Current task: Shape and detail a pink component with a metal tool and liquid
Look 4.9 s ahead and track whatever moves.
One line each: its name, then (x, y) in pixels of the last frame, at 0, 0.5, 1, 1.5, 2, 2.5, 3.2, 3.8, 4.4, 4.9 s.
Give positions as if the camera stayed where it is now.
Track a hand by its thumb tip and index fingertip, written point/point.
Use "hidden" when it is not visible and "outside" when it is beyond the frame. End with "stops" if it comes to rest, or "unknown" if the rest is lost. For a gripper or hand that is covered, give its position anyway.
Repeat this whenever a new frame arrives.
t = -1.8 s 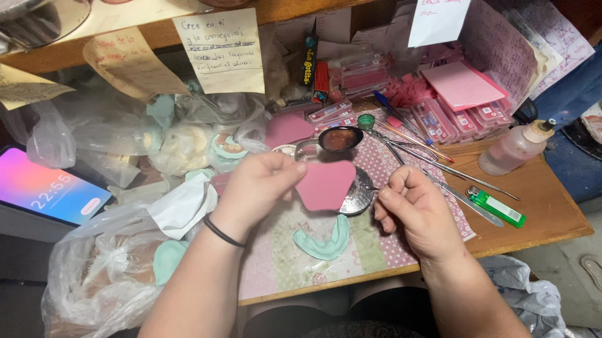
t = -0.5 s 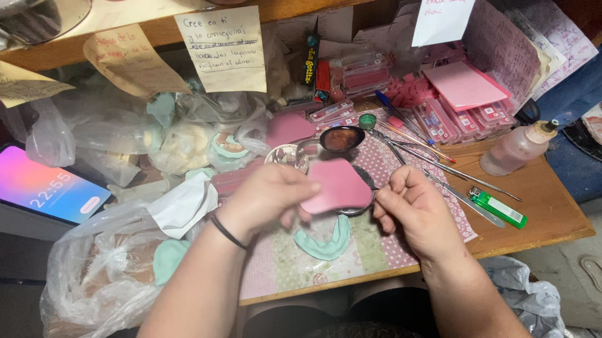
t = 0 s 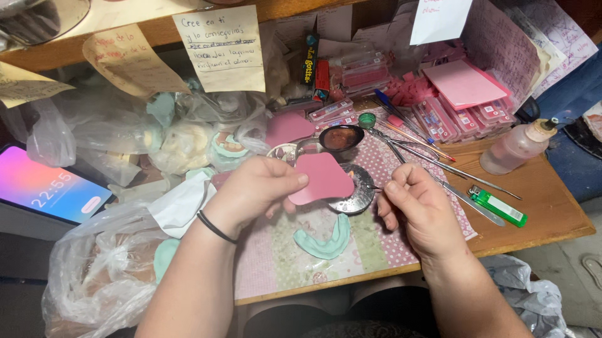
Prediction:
pink wax sheet: (321, 178) (355, 198) (353, 186) (347, 180) (359, 173) (335, 181) (352, 173) (352, 186) (337, 179) (337, 179)
left hand: (305, 182)/(305, 188) (324, 194)/(329, 178) (310, 173)/(308, 164) (321, 184)/(324, 179) (331, 186)/(321, 190) (312, 183)/(303, 185) (325, 184)/(318, 184) (326, 193)/(316, 190) (310, 175)/(311, 167) (312, 166)/(314, 147)
right hand: (388, 181)/(396, 186) (383, 189)/(400, 182) (382, 183)/(400, 180) (381, 181)/(379, 171) (395, 179)/(398, 183) (371, 192)/(370, 194) (391, 182)/(391, 184) (394, 191)/(393, 193) (373, 181)/(378, 170) (368, 183)/(379, 157)

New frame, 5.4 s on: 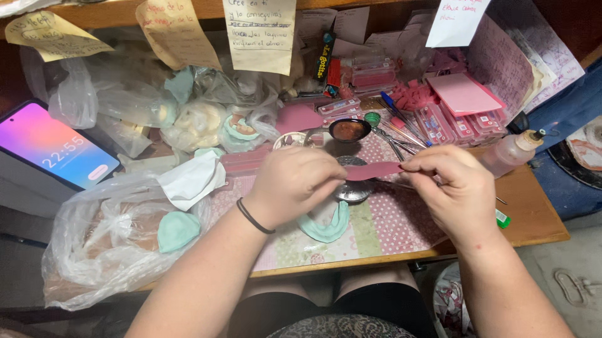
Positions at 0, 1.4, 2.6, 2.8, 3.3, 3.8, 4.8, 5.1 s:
pink wax sheet: (370, 171) (326, 224) (339, 243) (341, 247) (347, 245) stops
mint green horseshoe dental cast: (325, 230) hidden (308, 236) (311, 238) hidden hidden hidden hidden
left hand: (343, 177)/(342, 178) (304, 225)/(301, 215) (317, 246)/(310, 232) (322, 249)/(314, 234) (312, 237)/(302, 216) (332, 252)/(353, 244) (329, 253)/(354, 255) (336, 251)/(348, 254)
right hand: (405, 170)/(405, 168) (351, 210)/(355, 209) (357, 231)/(355, 209) (357, 233)/(357, 224) (361, 224)/(368, 227) (363, 226)/(364, 236) (356, 270)/(362, 256) (361, 265)/(364, 249)

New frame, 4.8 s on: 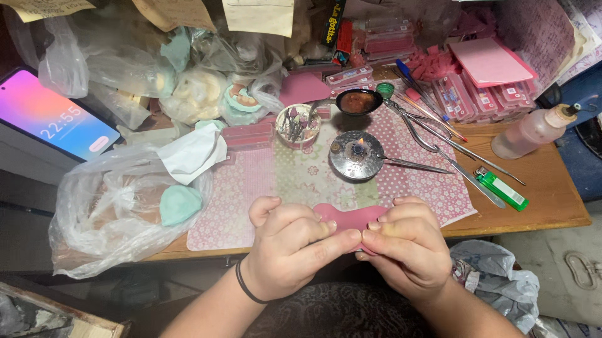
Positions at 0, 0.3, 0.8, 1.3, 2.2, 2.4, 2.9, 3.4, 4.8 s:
pink wax sheet: (350, 222) (348, 223) (346, 219) (319, 210) (304, 201) (302, 197) stops
flat metal wax knife: (477, 185) (477, 185) (477, 185) (477, 185) (478, 181) (478, 180) (360, 225) (334, 222) (343, 229)
left hand: (330, 235)/(356, 237) (338, 232)/(350, 236) (321, 247)/(294, 172) (314, 230)/(303, 179) (289, 197)/(303, 186) (286, 195)/(303, 183) (289, 192)/(296, 169) (290, 193)/(295, 167) (294, 190)/(294, 173)
right hand: (358, 251)/(364, 238) (363, 246)/(367, 230) (359, 240)/(362, 238) (367, 225)/(368, 216) (475, 192)/(478, 185) (496, 175)/(475, 152) (345, 219)/(341, 216) (324, 223)/(323, 218) (342, 234)/(339, 230)

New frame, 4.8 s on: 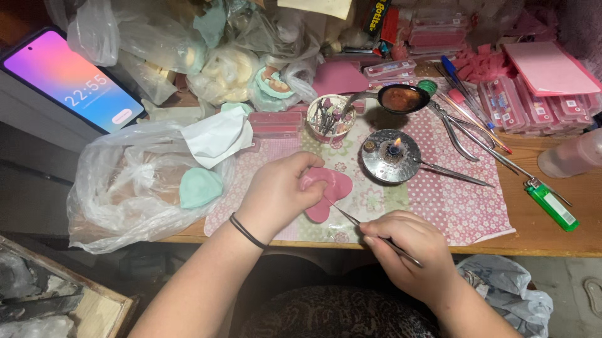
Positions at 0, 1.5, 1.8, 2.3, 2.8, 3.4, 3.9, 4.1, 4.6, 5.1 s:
pink wax sheet: (325, 192) (372, 215) (375, 218) (369, 221) (373, 222) (393, 221) (382, 233) (382, 235) (388, 242) (386, 233)
flat metal wax knife: (376, 235) (520, 229) stops
left hand: (319, 184)/(320, 165) (363, 214)/(352, 201) (361, 218)/(351, 200) (355, 200)/(345, 195) (356, 196)/(354, 183) (383, 241)/(393, 229) (376, 240)/(384, 232) (365, 239)/(385, 231) (375, 253)/(398, 254) (365, 240)/(379, 240)
right hand: (369, 238)/(365, 233) (377, 208)/(384, 206) (380, 211)/(397, 197) (377, 210)/(396, 196) (382, 208)/(395, 199) (388, 204)/(398, 193) (378, 280)/(388, 218) (401, 252)/(389, 229) (400, 265)/(402, 257) (404, 251)/(410, 242)

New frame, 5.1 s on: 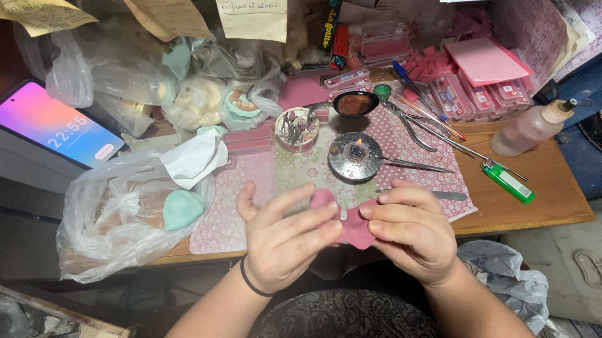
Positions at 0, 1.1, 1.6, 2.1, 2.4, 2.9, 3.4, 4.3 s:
pink wax sheet: (350, 223) (325, 206) (327, 199) (330, 201) (326, 199) (320, 201) (330, 204) (344, 247)
translucent plastic bottle with nozzle: (529, 130) (530, 131) (378, 211) (376, 208) (385, 210) (537, 131) (530, 132) (530, 132)
left hand: (329, 230)/(342, 228) (318, 207)/(320, 182) (324, 202)/(318, 165) (329, 205)/(313, 163) (324, 202)/(306, 161) (313, 201)/(318, 179) (318, 205)/(327, 184) (345, 216)/(346, 207)
right hand: (370, 238)/(373, 228) (501, 143)/(544, 130) (368, 231)/(387, 192) (364, 226)/(383, 191) (375, 229)/(391, 198) (518, 142)/(557, 122) (452, 192)/(451, 191) (352, 221)/(351, 212)

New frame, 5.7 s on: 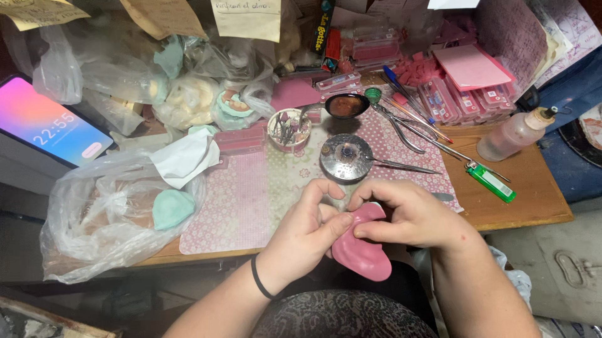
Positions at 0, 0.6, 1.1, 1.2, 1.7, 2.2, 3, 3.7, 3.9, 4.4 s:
pink wax sheet: (361, 242) (351, 248) (348, 208) (351, 207) (352, 197) (345, 200) (335, 176) (334, 180) (336, 180) (345, 197)
mint green horseshoe dental cast: hidden hidden (335, 180) (337, 180) (321, 192) (316, 191) (309, 180) (307, 179) (305, 179) (317, 188)
translucent plastic bottle with nozzle: (513, 135) (513, 135) (513, 135) (513, 135) (513, 135) (513, 135) (366, 216) (383, 209) (400, 207) (512, 132)
left hand: (350, 218)/(341, 202) (344, 241)/(346, 210) (345, 218)/(333, 180) (349, 220)/(335, 182) (348, 212)/(324, 182) (331, 208)/(324, 186) (316, 192)/(308, 177) (314, 194)/(306, 175) (315, 192)/(309, 171) (326, 204)/(321, 183)
right hand: (357, 230)/(353, 211) (358, 240)/(352, 217) (368, 245)/(374, 208) (347, 240)/(351, 214) (355, 216)/(375, 171) (530, 159)/(548, 156) (354, 237)/(369, 198) (369, 225)/(386, 195) (386, 222)/(404, 190) (492, 143)/(517, 127)

